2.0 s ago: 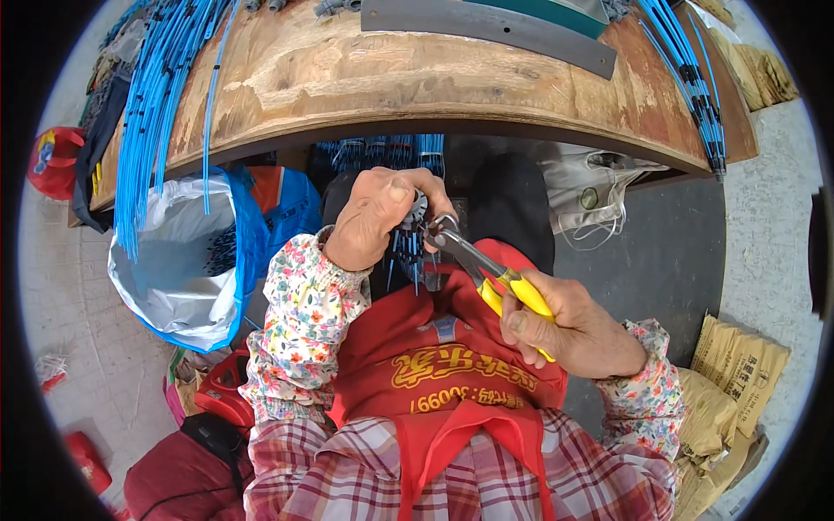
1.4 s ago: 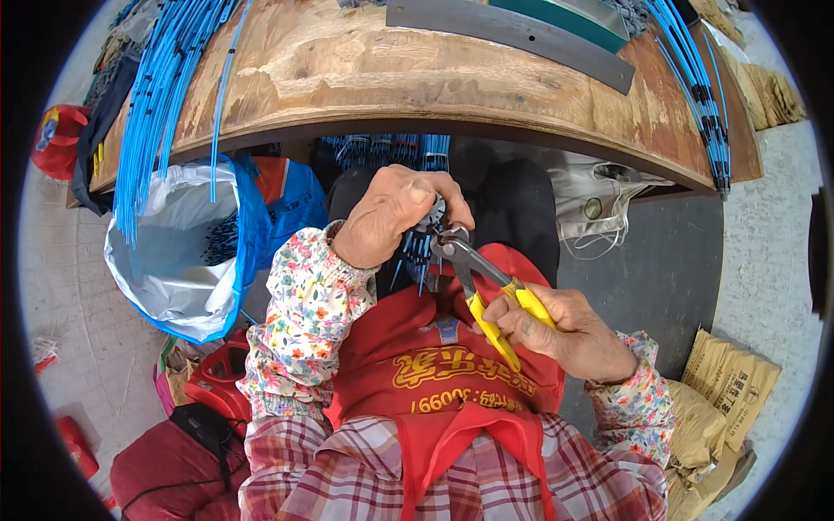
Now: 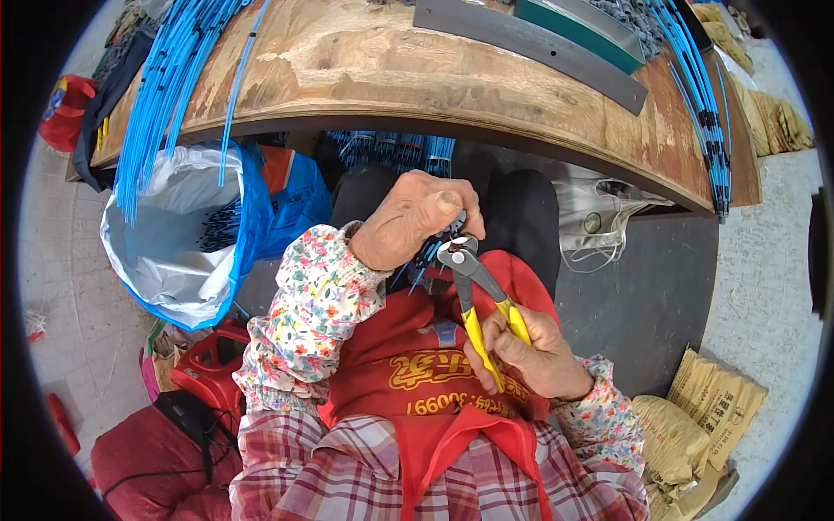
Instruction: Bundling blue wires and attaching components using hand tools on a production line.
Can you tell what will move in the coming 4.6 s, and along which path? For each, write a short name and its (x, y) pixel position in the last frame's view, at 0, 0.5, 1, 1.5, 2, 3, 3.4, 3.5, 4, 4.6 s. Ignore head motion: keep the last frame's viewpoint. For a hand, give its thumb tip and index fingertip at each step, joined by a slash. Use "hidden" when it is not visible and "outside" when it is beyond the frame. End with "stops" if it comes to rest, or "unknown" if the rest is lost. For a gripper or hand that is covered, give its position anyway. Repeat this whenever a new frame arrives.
yellow-handled pliers: (481, 297) (487, 295) (508, 293) (497, 287) (460, 282) (471, 285) (496, 282) (504, 278) (553, 116) (571, 96)
bundle of blue ribs on a gray hub: (427, 253) (430, 252) (441, 257) (452, 252) (422, 242) (424, 249) (436, 254) (441, 248) (401, 230) (280, 172)
left hand: (455, 198)/(473, 233) (452, 198)/(467, 233) (461, 204)/(473, 239) (477, 201)/(475, 226) (384, 183)/(436, 204) (411, 194)/(438, 220) (441, 218)/(445, 229) (440, 208)/(449, 220) (388, 173)/(384, 170) (115, 117)/(131, 129)
right hand: (502, 336)/(489, 348) (500, 336)/(493, 340) (519, 340)/(520, 339) (494, 336)/(503, 321) (457, 332)/(469, 318) (473, 341)/(491, 321) (504, 333)/(517, 319) (507, 331)/(520, 317) (565, 169)/(581, 135) (417, 327)/(421, 311)

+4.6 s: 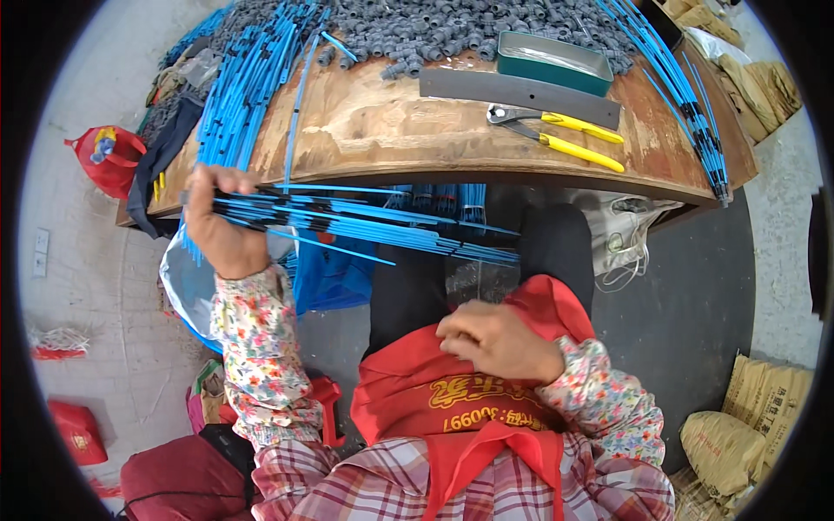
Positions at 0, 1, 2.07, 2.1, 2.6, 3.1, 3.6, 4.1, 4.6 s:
bundle of blue ribs on a gray hub: (332, 219) (625, 292) (455, 271) (449, 266) (347, 283) (371, 290) (369, 294) (377, 275) (382, 239)
left hand: (197, 170)/(211, 181) (465, 266)/(482, 280) (459, 274)/(466, 271) (452, 274)/(461, 272) (377, 292)/(403, 298) (414, 291)/(426, 300) (418, 295)/(428, 300) (435, 287)/(444, 286) (441, 286)/(439, 285)
right hand: (449, 342)/(452, 328) (574, 293)/(600, 261) (488, 309)/(502, 243) (495, 305)/(509, 241) (446, 342)/(448, 306) (439, 325)/(446, 310) (443, 325)/(454, 319) (446, 326)/(448, 315) (466, 304)/(472, 300)

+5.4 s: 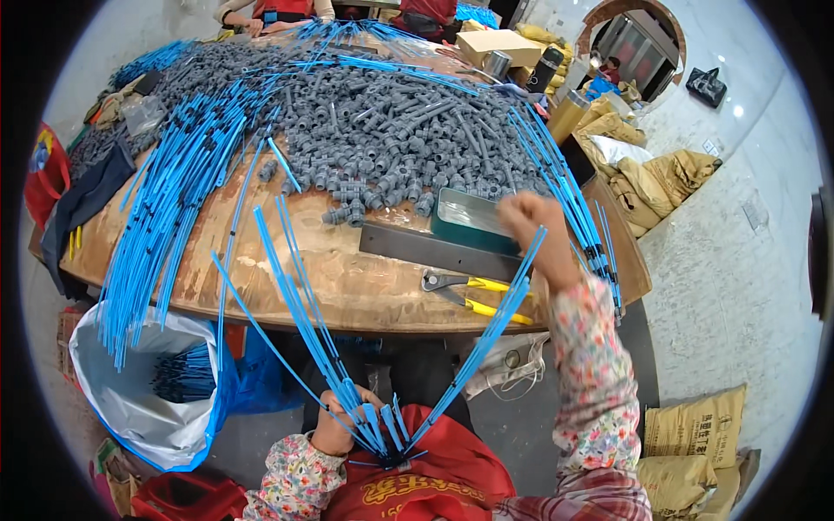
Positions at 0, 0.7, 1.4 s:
bundle of blue ribs on a gray hub: (358, 391) (350, 387) (290, 420)
left hand: (363, 401)/(370, 406) (367, 404)/(369, 404) (319, 427)/(344, 429)
right hand: (504, 208)/(502, 218) (495, 141)/(502, 141) (399, 420)/(389, 409)

